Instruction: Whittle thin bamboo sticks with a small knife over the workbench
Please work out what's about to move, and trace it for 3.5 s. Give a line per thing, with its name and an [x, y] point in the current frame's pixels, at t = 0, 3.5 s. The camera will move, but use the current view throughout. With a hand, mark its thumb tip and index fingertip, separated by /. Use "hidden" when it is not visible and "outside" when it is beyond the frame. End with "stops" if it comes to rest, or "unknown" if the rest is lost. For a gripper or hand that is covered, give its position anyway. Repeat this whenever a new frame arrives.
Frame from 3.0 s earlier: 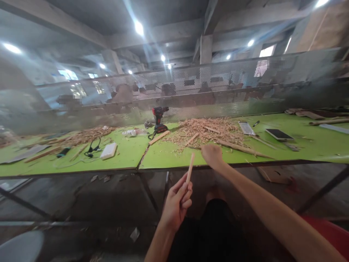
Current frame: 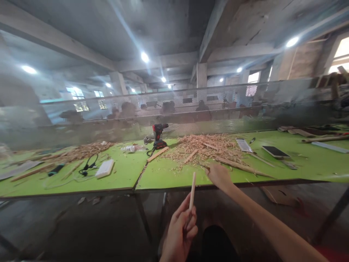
small yellow-handled knife: [206, 167] [204, 158]
right hand: [208, 169]/[209, 173] [206, 162]/[207, 165]

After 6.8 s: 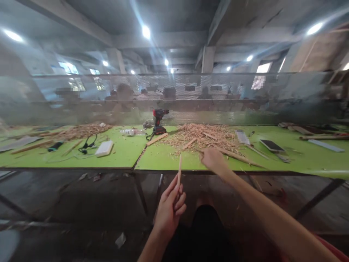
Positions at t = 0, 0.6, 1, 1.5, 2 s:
small yellow-handled knife: hidden [199, 141] [189, 169] [189, 162] [189, 155]
left hand: [184, 183]/[183, 174] [185, 182]/[185, 174] [184, 179]/[184, 178] [180, 176]/[180, 174] [176, 181]/[178, 178]

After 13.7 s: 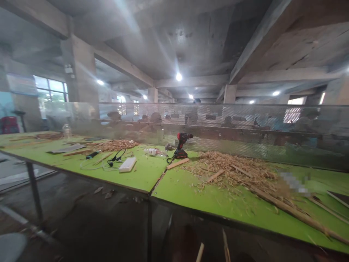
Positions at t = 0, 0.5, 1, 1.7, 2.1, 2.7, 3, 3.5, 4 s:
thin bamboo stick: [200, 253] outside outside outside outside outside outside outside [217, 259]
small yellow-handled knife: hidden outside outside outside outside outside outside [249, 214] outside
left hand: [195, 237]/[190, 223] outside outside outside outside outside outside outside outside

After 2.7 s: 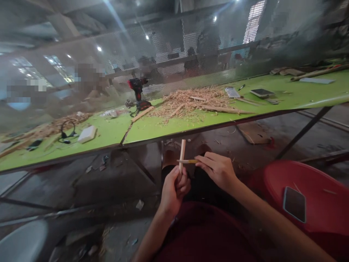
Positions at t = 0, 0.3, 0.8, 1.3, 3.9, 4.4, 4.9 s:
thin bamboo stick: [182, 156] [179, 151] [170, 152] [171, 147] hidden hidden [174, 102]
small yellow-handled knife: [190, 162] [189, 160] [194, 117] [179, 155] [202, 105] [202, 108] hidden
left hand: [182, 166]/[186, 175] [178, 163]/[182, 171] [170, 161]/[175, 166] [173, 158]/[177, 164] unknown
right hand: [197, 163]/[192, 160] [193, 161]/[193, 159] [194, 119]/[192, 121] [187, 155]/[182, 150] [205, 108]/[205, 108] [205, 109]/[201, 109] unknown

